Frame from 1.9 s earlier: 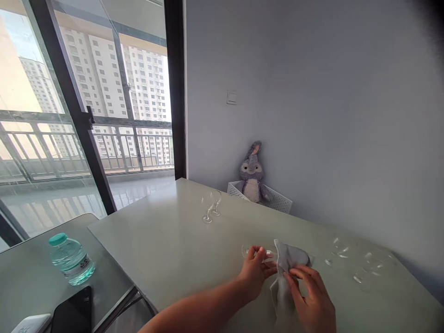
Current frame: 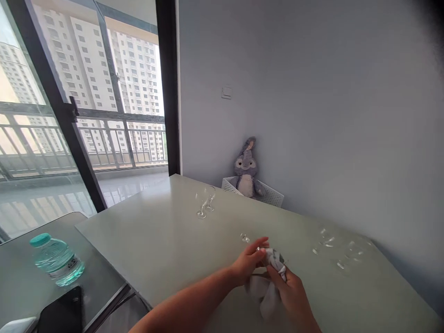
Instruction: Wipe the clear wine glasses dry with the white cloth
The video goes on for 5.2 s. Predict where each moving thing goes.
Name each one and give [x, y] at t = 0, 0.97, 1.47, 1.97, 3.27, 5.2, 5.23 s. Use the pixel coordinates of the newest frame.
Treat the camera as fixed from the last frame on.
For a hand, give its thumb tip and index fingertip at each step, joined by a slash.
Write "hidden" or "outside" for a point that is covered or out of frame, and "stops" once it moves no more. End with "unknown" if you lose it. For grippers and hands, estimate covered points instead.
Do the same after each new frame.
white cloth: [267, 282] [277, 280] [280, 282] [325, 253] [256, 290] [259, 321] [259, 321]
clear wine glass: [262, 253] [264, 250] [269, 253] [272, 248] [257, 232] [347, 263] [347, 263]
left hand: [264, 249]/[268, 241] [267, 249]/[272, 243] [263, 253]/[272, 245] [268, 263]/[258, 269] [258, 244]/[253, 252] [252, 242]/[250, 231] [249, 238]/[246, 228]
right hand: [269, 265]/[265, 262] [279, 258]/[271, 258] [285, 258]/[281, 259] [340, 279]/[320, 270] [260, 267]/[261, 268] [351, 283]/[358, 280] [352, 286]/[358, 283]

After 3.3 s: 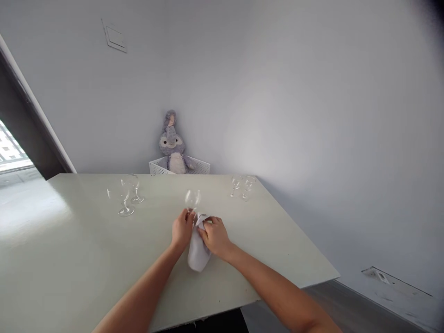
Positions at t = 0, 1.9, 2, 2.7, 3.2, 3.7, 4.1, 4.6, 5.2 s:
white cloth: [198, 248] [203, 267] [203, 267] [194, 266] [194, 259] [216, 219] [201, 243] [205, 234] [210, 224]
clear wine glass: [192, 203] [246, 195] stops
clear wine glass: [121, 201] [121, 201] [121, 201] [119, 199] [157, 195] [185, 209] [194, 212] [196, 216] [204, 215]
left hand: [192, 213]/[190, 221] [188, 214]/[184, 206] [184, 212]/[180, 205] [132, 203]/[105, 202] [164, 199]/[154, 192] [188, 216]/[183, 203] [195, 222]/[201, 207] [198, 221]/[204, 209] [200, 219]/[203, 209]
right hand: [197, 230]/[198, 230] [249, 206]/[252, 203] [249, 207]/[252, 204] [186, 250]/[186, 247] [190, 249]/[189, 254] [220, 213]/[214, 216] [199, 228]/[198, 235] unknown

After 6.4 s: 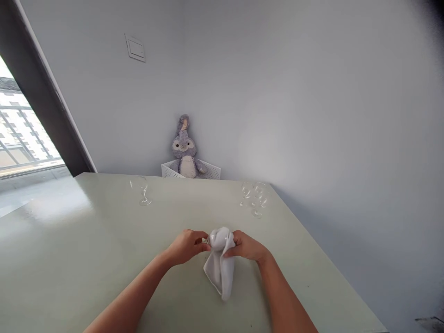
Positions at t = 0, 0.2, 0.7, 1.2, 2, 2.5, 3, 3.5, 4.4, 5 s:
white cloth: [221, 260] [229, 253] [205, 229] [224, 231] [216, 255] [215, 244] [215, 245] [208, 259] [202, 286] [202, 286]
clear wine glass: [210, 241] [207, 247] [199, 234] [218, 232] [201, 231] [199, 228] [197, 229] [191, 226] [239, 208] [246, 200]
left hand: [210, 246]/[205, 249] [207, 249]/[204, 259] [201, 238]/[199, 246] [213, 238]/[214, 240] [201, 225]/[206, 217] [205, 226]/[197, 216] [209, 238]/[194, 220] [201, 231]/[182, 217] [215, 241]/[209, 219] [206, 231]/[202, 216]
right hand: [225, 258]/[222, 255] [237, 248]/[236, 249] [206, 244]/[203, 236] [237, 215]/[220, 221] [211, 237]/[201, 246] [215, 243]/[214, 243] [216, 229]/[213, 231] [204, 241]/[200, 246] [232, 220]/[230, 220] [246, 208]/[245, 211]

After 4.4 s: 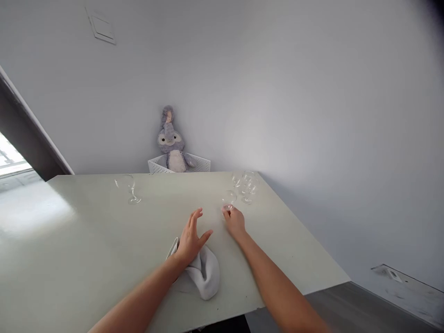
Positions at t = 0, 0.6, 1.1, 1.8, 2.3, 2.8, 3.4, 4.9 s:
white cloth: [201, 273] [201, 273] [201, 273] [178, 271] [177, 269] [196, 250] [205, 230] [208, 237]
clear wine glass: [230, 197] [236, 189] [238, 193] [236, 198] [236, 198] [236, 198] hidden hidden
clear wine glass: [128, 190] [128, 190] [128, 190] [128, 190] [128, 190] [150, 197] [170, 207] [197, 235]
left hand: [209, 230]/[202, 210] [200, 222]/[195, 208] [195, 217]/[190, 208] [138, 206]/[126, 208] [139, 191]/[129, 189] [162, 202]/[158, 200] [175, 211]/[167, 203] [200, 238]/[197, 239]
right hand: [224, 209]/[222, 210] [236, 197]/[236, 199] [239, 202]/[242, 200] [179, 270]/[180, 269] [181, 266]/[181, 269] [174, 288]/[177, 263] [219, 209]/[216, 209] [207, 242]/[205, 241]

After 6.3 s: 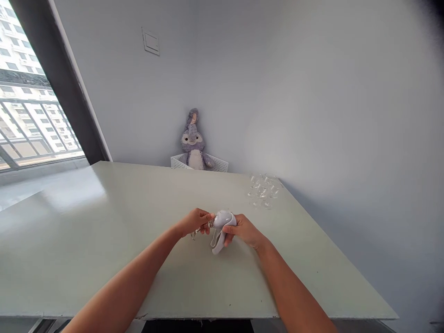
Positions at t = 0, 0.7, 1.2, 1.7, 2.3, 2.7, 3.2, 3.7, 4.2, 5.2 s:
white cloth: [222, 230] [231, 224] [219, 207] [232, 213] [226, 219] [215, 228] [232, 209] [215, 239] [211, 242] [211, 242]
clear wine glass: [213, 222] [218, 221] [216, 216] [227, 216] [227, 206] [209, 208] [200, 202] [203, 209] [221, 225] [269, 198]
left hand: [215, 214]/[211, 229] [216, 222]/[213, 229] [211, 219]/[208, 227] [220, 219]/[218, 217] [221, 225]/[225, 207] [211, 207]/[215, 202] [202, 198]/[195, 192] [213, 213]/[197, 197] [230, 236]/[219, 209] [206, 207]/[208, 198]
right hand: [225, 228]/[221, 231] [239, 220]/[238, 231] [215, 225]/[213, 211] [240, 206]/[238, 210] [222, 215]/[218, 212] [218, 220]/[214, 226] [236, 206]/[232, 209] [211, 228]/[211, 229] [220, 221]/[218, 220] [267, 205]/[266, 204]

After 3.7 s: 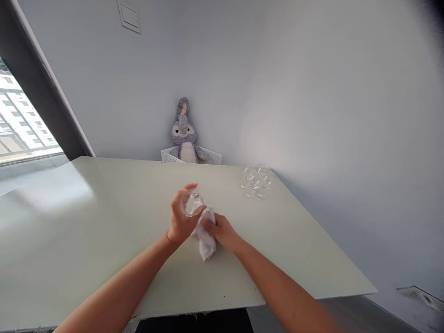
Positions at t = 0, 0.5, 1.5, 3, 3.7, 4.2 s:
white cloth: [206, 235] [202, 239] [202, 239] [222, 240] [210, 222] [223, 210]
clear wine glass: [194, 204] [213, 219] [262, 190] hidden hidden hidden
left hand: [205, 208]/[187, 192] [222, 231]/[210, 203] [198, 202]/[200, 192] [202, 215]/[200, 211] [193, 203]/[192, 193] [238, 215]/[232, 201]
right hand: [203, 224]/[204, 224] [213, 215]/[211, 215] [260, 197]/[260, 196] [239, 227]/[236, 223] [224, 210]/[224, 216] [239, 202]/[237, 208]

